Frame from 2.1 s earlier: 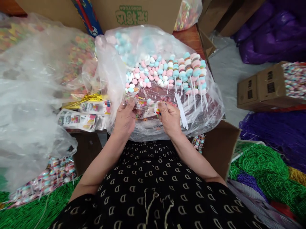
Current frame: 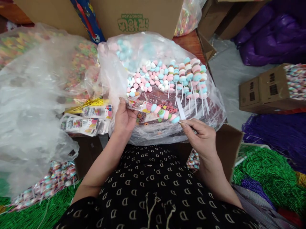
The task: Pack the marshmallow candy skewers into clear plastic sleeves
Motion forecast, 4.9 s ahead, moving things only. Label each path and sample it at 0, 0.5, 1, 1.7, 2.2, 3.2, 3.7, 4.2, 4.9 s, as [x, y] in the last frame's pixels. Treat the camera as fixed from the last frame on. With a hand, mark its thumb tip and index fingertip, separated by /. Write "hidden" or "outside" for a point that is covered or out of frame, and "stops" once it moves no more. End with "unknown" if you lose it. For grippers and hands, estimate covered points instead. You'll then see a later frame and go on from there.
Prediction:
pastel marshmallow skewer: [164, 114] [164, 117] [161, 117] [156, 117] [152, 115] [147, 112] [144, 111] [143, 107] [143, 101]
clear printed plastic sleeve: [140, 107] [144, 110] [144, 110] [146, 112] [148, 114] [145, 111] [143, 109] [143, 106] [144, 101]
left hand: [121, 94]/[128, 93] [125, 93]/[129, 90] [126, 93]/[130, 95] [127, 94]/[130, 99] [136, 99]/[137, 102] [147, 102]/[152, 107] [147, 102]/[150, 106] [149, 102]/[151, 106] [155, 112]/[155, 117]
right hand: [182, 124]/[178, 124] [180, 125]/[176, 126] [176, 126]/[174, 129] [171, 126]/[169, 128] [166, 126]/[162, 127] [160, 125]/[156, 116] [158, 125]/[154, 118] [159, 122]/[155, 122] [157, 119]/[154, 108]

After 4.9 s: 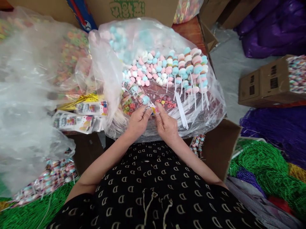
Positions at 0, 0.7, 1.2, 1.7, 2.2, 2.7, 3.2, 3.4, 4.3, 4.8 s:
pastel marshmallow skewer: [140, 96] [137, 96] [145, 104] [152, 98] [123, 91] [32, 101] [36, 104] [36, 102] [86, 88] [91, 89]
clear printed plastic sleeve: [140, 96] [137, 96] [145, 104] [152, 98] [123, 91] [32, 101] [36, 104] [36, 102] [86, 88] [91, 89]
gold twist tie: hidden hidden hidden hidden hidden hidden hidden [94, 97] [97, 103] [104, 95]
left hand: [152, 108]/[152, 113] [151, 98]/[153, 97] [154, 113]/[151, 129] [151, 112]/[145, 114] [121, 107]/[122, 115] [43, 107]/[61, 116] [47, 109]/[61, 117] [47, 108]/[63, 116] [100, 102]/[101, 111] [95, 98]/[105, 108]
right hand: [155, 115]/[151, 104] [150, 118]/[145, 112] [166, 107]/[154, 99] [141, 103]/[145, 98] [111, 98]/[119, 90] [98, 99]/[101, 99] [100, 96]/[103, 100] [99, 96]/[100, 99] [104, 103]/[106, 107] [110, 97]/[112, 101]

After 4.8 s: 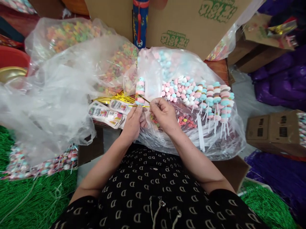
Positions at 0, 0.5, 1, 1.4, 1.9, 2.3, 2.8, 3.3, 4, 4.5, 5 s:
pastel marshmallow skewer: [140, 93] [120, 90] [138, 92] [156, 102] [149, 93] [148, 92] [154, 115] [145, 94] [168, 116] [241, 160] hidden
clear printed plastic sleeve: [140, 93] [120, 90] [138, 92] [156, 102] [149, 93] [148, 92] [154, 115] [145, 94] [168, 116] [241, 160] hidden
gold twist tie: [145, 100] [127, 106] [139, 107] [148, 116] [146, 109] [146, 108] [154, 105] [155, 106] [214, 131] [259, 150] hidden
left hand: [142, 101]/[143, 111] [124, 100]/[126, 111] [135, 101]/[139, 114] [150, 110]/[142, 129] [143, 100]/[146, 117] [145, 104]/[145, 116] [142, 106]/[152, 105] [135, 89]/[146, 109] [166, 120]/[171, 116] [171, 120]/[174, 116] [125, 108]/[123, 106]
right hand: [150, 103]/[149, 106] [130, 104]/[129, 102] [141, 106]/[143, 111] [148, 116]/[147, 111] [147, 107]/[149, 113] [148, 108]/[147, 113] [155, 103]/[155, 108] [156, 105]/[157, 110] [168, 116]/[166, 119] [238, 153]/[245, 153] [242, 167]/[252, 176]

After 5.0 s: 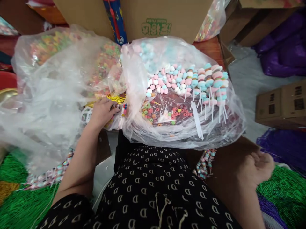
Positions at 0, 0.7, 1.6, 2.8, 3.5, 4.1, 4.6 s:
clear printed plastic sleeve: [116, 111] [117, 113] [151, 103] [163, 98] [164, 102] [163, 102] [159, 97]
left hand: [117, 109]/[116, 107] [122, 109]/[123, 109] [147, 103]/[147, 104] [155, 94]/[155, 94] [160, 104]/[150, 106] [154, 100]/[148, 107] [143, 89]/[140, 102]
right hand: [247, 150]/[259, 158] [206, 126]/[205, 121] [157, 103]/[158, 110] [171, 95]/[167, 100] [170, 98]/[171, 106] [174, 97]/[173, 108] [182, 130]/[175, 116]

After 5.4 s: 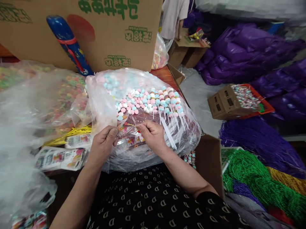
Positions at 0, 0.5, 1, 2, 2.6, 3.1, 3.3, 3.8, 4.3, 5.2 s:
clear printed plastic sleeve: [128, 130] [112, 125] [113, 122] [116, 129] [119, 131] [121, 133] [124, 134] [123, 134] [129, 132] [121, 128]
pastel marshmallow skewer: hidden [176, 99] [179, 100] [144, 128] [147, 131] [150, 133] [152, 131] [151, 133] [153, 111] [151, 105]
left hand: [117, 129]/[118, 134] [102, 123]/[99, 133] [99, 123]/[98, 134] [103, 127]/[102, 134] [104, 128]/[105, 134] [104, 130]/[107, 133] [106, 132]/[109, 133] [105, 131]/[107, 132] [112, 129]/[113, 132] [103, 124]/[104, 132]
right hand: [135, 124]/[140, 134] [174, 105]/[174, 104] [184, 104]/[180, 104] [162, 133]/[159, 132] [164, 135]/[162, 133] [166, 136]/[165, 134] [166, 134]/[165, 132] [166, 138]/[165, 136] [159, 130]/[157, 130] [153, 128]/[152, 131]

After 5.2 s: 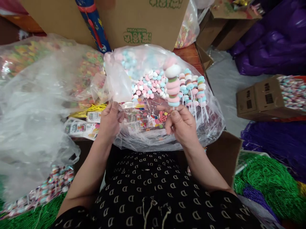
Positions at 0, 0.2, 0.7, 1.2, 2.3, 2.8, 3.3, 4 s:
clear printed plastic sleeve: [136, 108] [129, 105] [132, 107] [126, 101] [142, 92] [136, 95] [134, 103] [140, 118]
pastel marshmallow skewer: [173, 85] [168, 105] [160, 114] [167, 114] [149, 122] [145, 121] [172, 110] [168, 121]
left hand: [120, 100]/[120, 110] [115, 100]/[115, 111] [119, 100]/[119, 108] [113, 95]/[112, 107] [134, 100]/[135, 110] [131, 103]/[134, 112] [122, 104]/[122, 109] [125, 111]/[124, 113]
right hand: [171, 111]/[168, 115] [175, 121]/[173, 124] [176, 125]/[171, 124] [185, 124]/[180, 122] [162, 134]/[159, 133] [155, 133]/[150, 134] [181, 124]/[175, 124] [185, 126]/[180, 126]

